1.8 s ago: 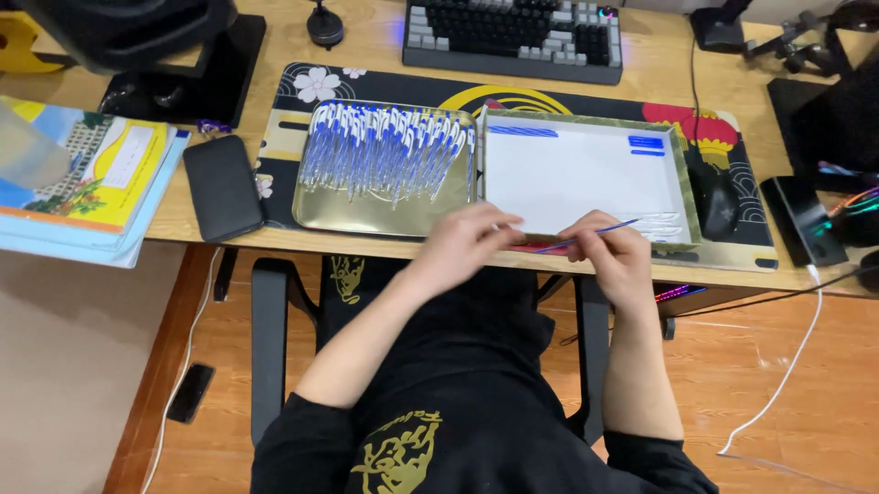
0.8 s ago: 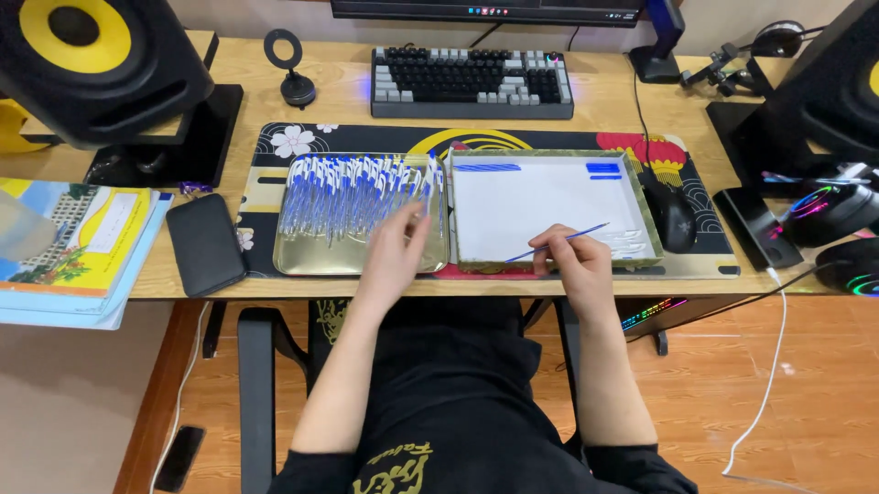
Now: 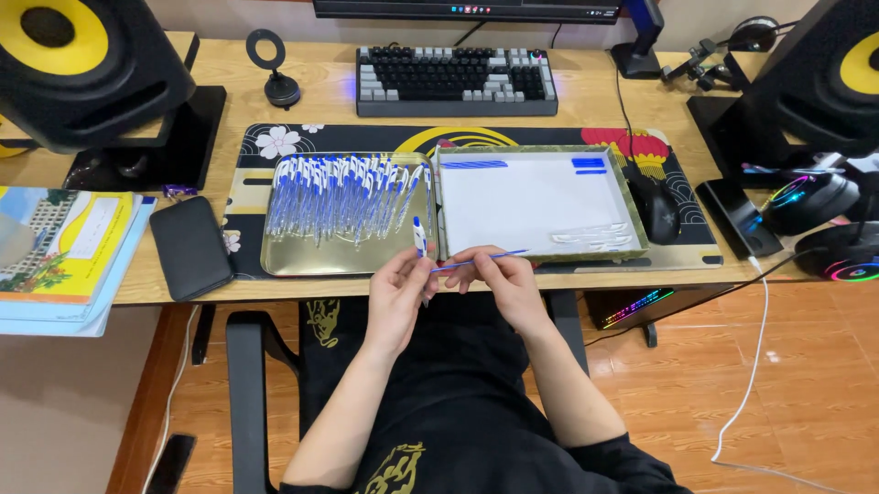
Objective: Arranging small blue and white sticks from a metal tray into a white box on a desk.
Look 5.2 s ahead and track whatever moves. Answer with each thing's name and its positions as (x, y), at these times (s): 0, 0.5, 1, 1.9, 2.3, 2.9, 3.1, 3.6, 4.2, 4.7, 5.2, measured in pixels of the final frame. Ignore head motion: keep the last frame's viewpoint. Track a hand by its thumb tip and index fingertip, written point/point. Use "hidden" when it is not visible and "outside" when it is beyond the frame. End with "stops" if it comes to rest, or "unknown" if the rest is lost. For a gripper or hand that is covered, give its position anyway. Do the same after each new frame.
thin blue ink refill: (481, 259) (483, 268) (473, 285) (473, 285) (484, 272) (501, 286) (530, 271) (604, 159) (587, 188) (589, 181) (586, 174)
clear pen with white clip: (422, 255) (427, 263) (430, 260) (434, 263) (438, 269) (454, 274) (460, 278) (457, 273) (458, 276) (450, 286) (456, 295)
small blue pen plunger: hidden hidden hidden hidden hidden (464, 264) (482, 259) (584, 159) hidden hidden hidden
left hand: (427, 261)/(433, 248) (423, 259)/(432, 251) (426, 260)/(428, 247) (430, 264)/(430, 250) (439, 270)/(436, 254) (461, 280)/(453, 265) (467, 286)/(464, 270) (457, 282)/(457, 268) (460, 284)/(461, 270) (456, 280)/(454, 254) (445, 272)/(443, 246)
right hand: (476, 254)/(450, 260) (464, 265)/(452, 263) (446, 273)/(439, 266) (446, 269)/(438, 261) (459, 266)/(443, 266) (459, 275)/(457, 260) (484, 260)/(479, 254) (593, 167)/(592, 158) (601, 185)/(592, 181) (602, 180)/(597, 175) (588, 175)/(588, 166)

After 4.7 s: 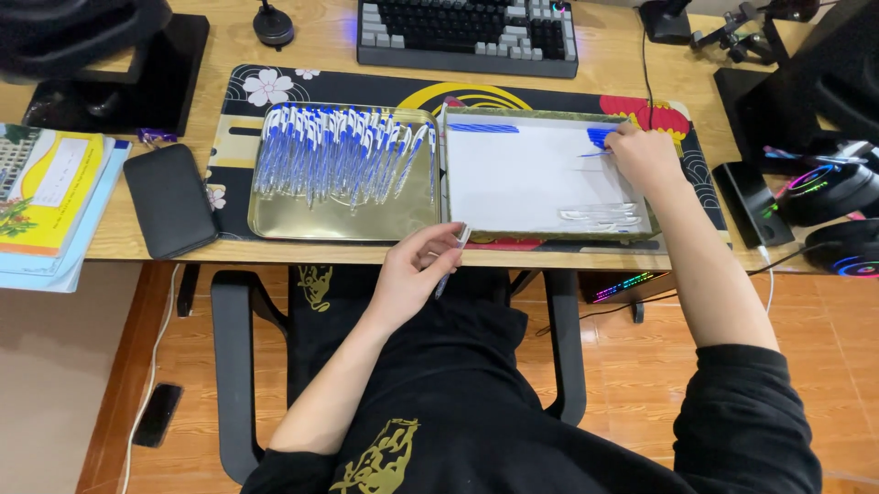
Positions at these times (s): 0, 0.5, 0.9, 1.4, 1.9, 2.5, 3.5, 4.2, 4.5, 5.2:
thin blue ink refill: (602, 152) (601, 146) (509, 293) (500, 218) (526, 212) (653, 157) (568, 211) (489, 179) (469, 189) (507, 184)
clear pen with white clip: (452, 259) (457, 269) (466, 268) (483, 213) (487, 192) (601, 216) hidden hidden hidden hidden
thin blue ink refill: hidden hidden hidden hidden (466, 243) (465, 206) (493, 231) (455, 200) (443, 186) (454, 188)
left hand: (458, 254)/(458, 226) (448, 244)/(447, 217) (430, 232)/(433, 234) (458, 246)/(463, 244) (464, 254)/(463, 247) (453, 244)/(454, 237) (463, 254)/(465, 248) (428, 231)/(430, 224) (419, 227)/(421, 220) (430, 233)/(432, 228)
right hand: (616, 152)/(611, 147) (603, 147)/(604, 137) (465, 267)/(452, 257) (473, 216)/(473, 219) (474, 200)/(481, 205) (600, 173)/(598, 155) (515, 223)/(502, 199) (473, 206)/(473, 191) (456, 220)/(449, 211) (458, 191)/(443, 179)

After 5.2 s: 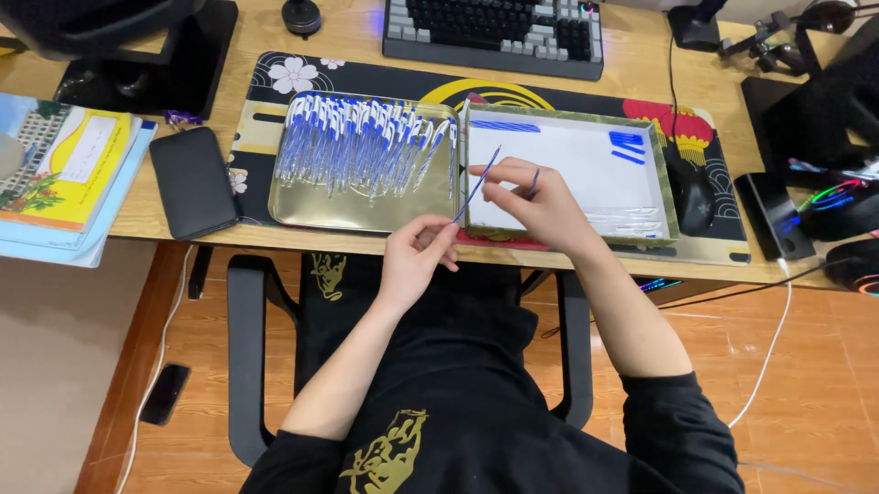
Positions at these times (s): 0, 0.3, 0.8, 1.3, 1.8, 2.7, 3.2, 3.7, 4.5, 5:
thin blue ink refill: (533, 182) (550, 138) (552, 127) (554, 117) (556, 107) (627, 179) (553, 250) (516, 265) (511, 268) (556, 243)
clear pen with white clip: hidden hidden hidden hidden hidden hidden (443, 231) (454, 243) (458, 241) (465, 242)
thin blue ink refill: (478, 184) (511, 128) (495, 131) (493, 126) (509, 128) stops
left hand: (451, 228)/(453, 223) (464, 237)/(474, 232) (477, 256)/(487, 252) (472, 252)/(482, 247) (436, 182)/(441, 176) (403, 161)/(407, 144) (455, 238)/(448, 213) (454, 243)/(456, 224) (471, 249)/(463, 238) (478, 253)/(464, 235)
right hand: (482, 187)/(468, 174) (502, 133)/(498, 130) (505, 136)/(505, 131) (497, 129)/(505, 117) (537, 113)/(527, 123) (595, 165)/(566, 184) (552, 227)/(512, 253) (483, 255)/(468, 247) (476, 250)/(471, 244) (542, 224)/(501, 219)

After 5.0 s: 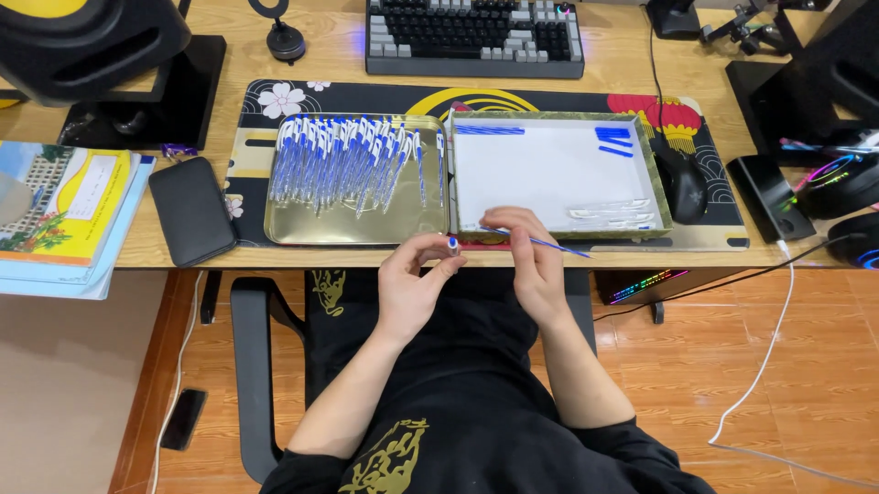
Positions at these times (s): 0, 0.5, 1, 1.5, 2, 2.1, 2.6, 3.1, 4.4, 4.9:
thin blue ink refill: (538, 242) (511, 256) (563, 229) (591, 142) (606, 147) (607, 146) (614, 136) (480, 245) (618, 142) (643, 131)
clear pen with white clip: (452, 247) (456, 261) (483, 264) (481, 254) (488, 259) (489, 259) (479, 273) (466, 292) (591, 163) (606, 199)
small blue pen plunger: hidden (483, 248) (510, 245) (605, 144) (613, 150) (614, 147) hidden hidden hidden hidden
left hand: (465, 256)/(450, 240) (475, 259)/(465, 247) (487, 266)/(493, 249) (479, 264)/(483, 247) (486, 269)/(490, 250) (486, 269)/(490, 251) (482, 271)/(484, 233) (451, 249)/(453, 232) (455, 246)/(462, 242) (451, 242)/(457, 237)
right hand: (522, 224)/(483, 222) (480, 247)/(467, 236) (516, 235)/(515, 234) (607, 152)/(614, 150) (624, 154)/(628, 147) (626, 150)/(628, 144) (599, 137)/(601, 133) (515, 245)/(490, 246) (593, 170)/(599, 168) (608, 150)/(592, 157)

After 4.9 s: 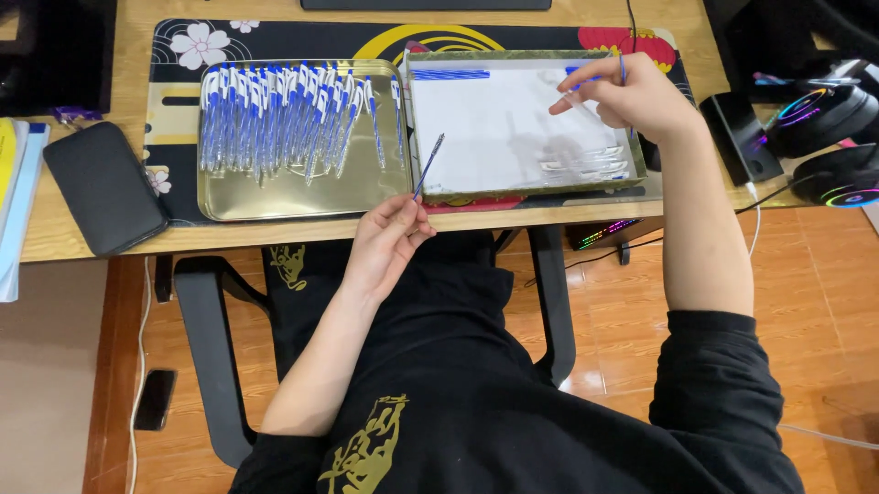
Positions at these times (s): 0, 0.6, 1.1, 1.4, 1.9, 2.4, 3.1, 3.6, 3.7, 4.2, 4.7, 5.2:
thin blue ink refill: (621, 70) (591, 114) (593, 105) (535, 139) (463, 155) (443, 142) (450, 151) (454, 155) (456, 161) (458, 150) (498, 108) (491, 186)
clear pen with white clip: (375, 125) (375, 125) (375, 125) (375, 125) (375, 125) (375, 125) (375, 125) (375, 125) (375, 125) (371, 111) (409, 156) (432, 236)
thin blue ink refill: (429, 166) (435, 170) (445, 170) (448, 182) (420, 160) (407, 152) (431, 81) (441, 84) (441, 84) hidden hidden hidden
left hand: (413, 208)/(420, 201) (415, 208)/(422, 203) (419, 210)/(426, 201) (422, 209)/(429, 205) (396, 201)/(404, 194) (399, 202)/(414, 191) (381, 198)/(396, 197) (351, 187)/(366, 183) (343, 183)/(358, 179) (397, 139)/(382, 130) (385, 205)/(382, 169) (445, 246)/(446, 219)
right hand: (582, 94)/(564, 103) (569, 149)/(574, 135) (550, 121)/(539, 113) (466, 162)/(462, 155) (446, 183)/(451, 184) (409, 152)/(399, 154) (444, 83)/(463, 79) (447, 184)/(441, 179) (448, 192)/(441, 186) (446, 182)/(445, 170) (478, 118)/(454, 101) (463, 184)/(439, 180)

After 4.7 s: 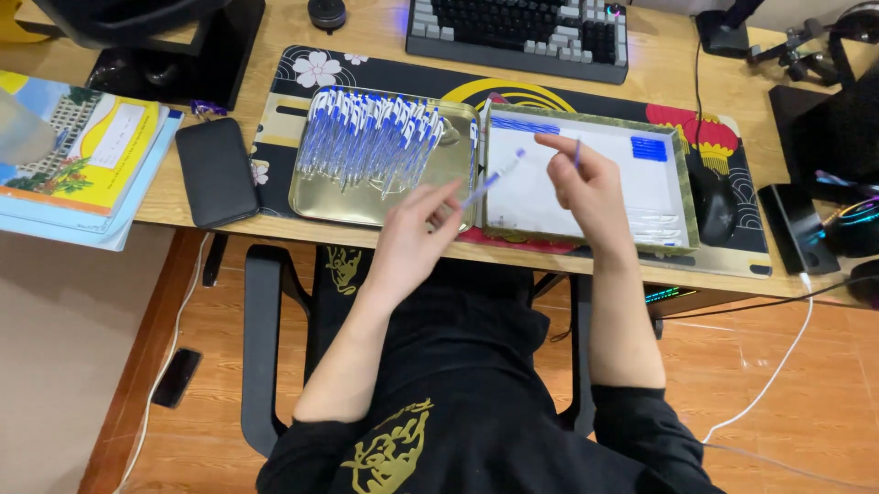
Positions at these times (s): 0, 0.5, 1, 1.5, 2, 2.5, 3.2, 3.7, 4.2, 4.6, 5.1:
thin blue ink refill: (577, 154) (560, 220) (566, 254) (543, 252) (530, 252) (524, 253) (537, 249) (557, 260) (687, 213) hidden hidden
clear pen with white clip: (488, 182) (495, 257) (484, 243) (486, 241) (481, 236) (475, 233) (480, 242) (494, 245) (499, 249) stops
small blue pen plunger: hidden hidden hidden hidden hidden hidden hidden (512, 237) (629, 187) (653, 158) (650, 159)
left hand: (460, 221)/(464, 189) (506, 267)/(511, 244) (483, 237)/(485, 215) (481, 233)/(481, 214) (477, 231)/(475, 215) (472, 229)/(467, 216) (488, 240)/(481, 217) (502, 252)/(491, 234) (500, 254)/(503, 241) stops
right hand: (557, 160)/(537, 142) (536, 214)/(512, 207) (563, 241)/(523, 239) (523, 233)/(511, 232) (504, 232)/(492, 229) (499, 235)/(488, 235) (519, 233)/(497, 237) (502, 242)/(506, 230) (630, 176)/(635, 173) (645, 167)/(644, 156) (651, 165)/(655, 157)

